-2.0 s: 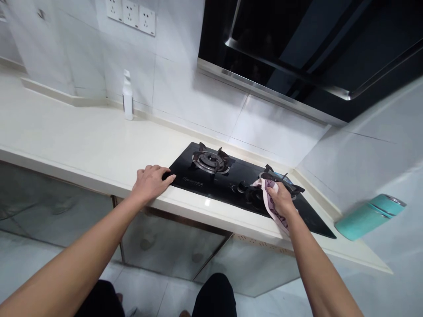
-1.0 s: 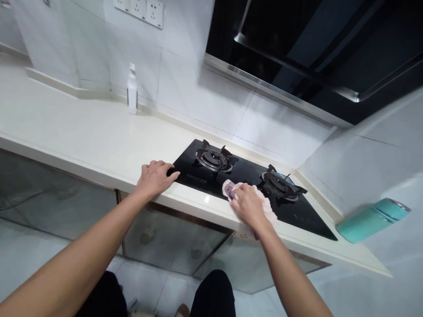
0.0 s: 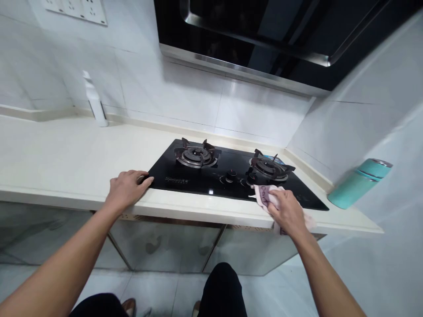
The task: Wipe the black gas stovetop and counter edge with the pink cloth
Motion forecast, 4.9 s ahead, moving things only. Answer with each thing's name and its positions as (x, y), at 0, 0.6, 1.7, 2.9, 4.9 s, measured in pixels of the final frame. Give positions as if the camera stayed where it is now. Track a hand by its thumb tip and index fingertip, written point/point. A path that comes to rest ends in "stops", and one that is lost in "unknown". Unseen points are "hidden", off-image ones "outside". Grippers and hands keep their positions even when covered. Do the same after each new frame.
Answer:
pink cloth with purple print: (276, 203) (245, 190) (313, 212) (169, 206) (261, 214)
right hand: (271, 204)/(268, 194) (245, 167)/(242, 164) (317, 201)/(320, 198) (162, 215)/(163, 195) (252, 222)/(266, 213)

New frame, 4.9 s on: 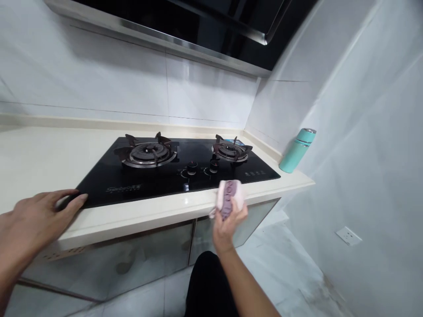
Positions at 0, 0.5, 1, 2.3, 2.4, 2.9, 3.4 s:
pink cloth with purple print: (227, 199) (269, 198) (252, 183) (143, 187) (165, 167) (166, 188) (90, 225)
left hand: (81, 195)/(75, 194) (82, 194)/(76, 195) (83, 196)/(80, 195) (72, 195)/(79, 198) (73, 195)/(81, 199) (73, 194)/(81, 197) (66, 198)/(75, 202)
right hand: (220, 209)/(231, 197) (273, 184)/(276, 172) (250, 182)/(249, 175) (153, 169)/(154, 160) (171, 154)/(174, 148) (155, 182)/(158, 176) (107, 214)/(92, 208)

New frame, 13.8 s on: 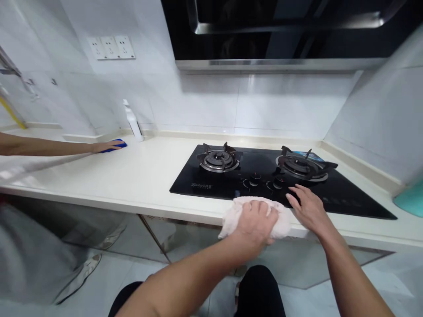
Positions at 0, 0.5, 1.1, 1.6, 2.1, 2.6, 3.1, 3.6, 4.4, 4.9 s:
pink cloth with purple print: (256, 218) (249, 222) (255, 215) (410, 234) (307, 220) (220, 214) (337, 228) (323, 212) (186, 186) (178, 194)
left hand: (272, 241)/(270, 210) (222, 209)/(232, 203) (178, 179)/(177, 179) (178, 181)/(178, 179) (180, 183)/(178, 177) (179, 184)/(177, 178) (181, 186)/(179, 179) (184, 186)/(180, 181) (177, 185)/(176, 175) (163, 181)/(164, 174)
right hand: (291, 194)/(289, 190) (237, 225)/(246, 203) (239, 234)/(244, 215) (416, 228)/(410, 220) (305, 211)/(305, 211) (204, 225)/(206, 213) (339, 224)/(341, 215) (312, 198)/(316, 198) (178, 179)/(179, 177) (162, 195)/(156, 190)

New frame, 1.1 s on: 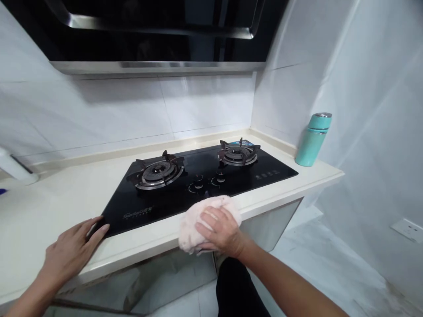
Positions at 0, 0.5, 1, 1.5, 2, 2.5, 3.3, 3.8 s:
pink cloth with purple print: (206, 222) (309, 185) (250, 205) (167, 241) (271, 202) (261, 192) (120, 224) (106, 241)
left hand: (102, 222)/(104, 220) (103, 224)/(105, 220) (108, 224)/(107, 216) (108, 226)/(106, 218) (110, 228)/(108, 220) (113, 228)/(108, 221) (99, 232)/(99, 217) (72, 236)/(76, 223)
right hand: (195, 252)/(194, 229) (310, 180)/(307, 175) (246, 198)/(247, 197) (148, 266)/(147, 250) (270, 198)/(271, 189) (250, 183)/(254, 182) (107, 218)/(110, 216) (78, 255)/(67, 251)

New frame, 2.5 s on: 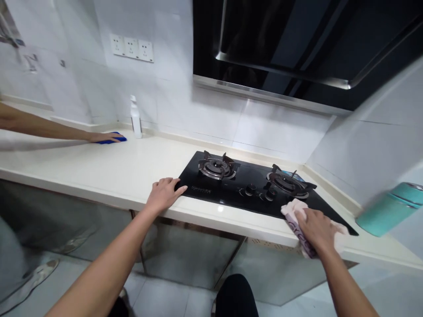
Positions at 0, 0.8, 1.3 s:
pink cloth with purple print: (305, 225) (186, 186) (178, 192)
left hand: (185, 186)/(180, 180) (179, 184)/(179, 175) (166, 178)/(167, 171)
right hand: (298, 211)/(300, 213) (178, 178)/(178, 178) (161, 191)/(155, 186)

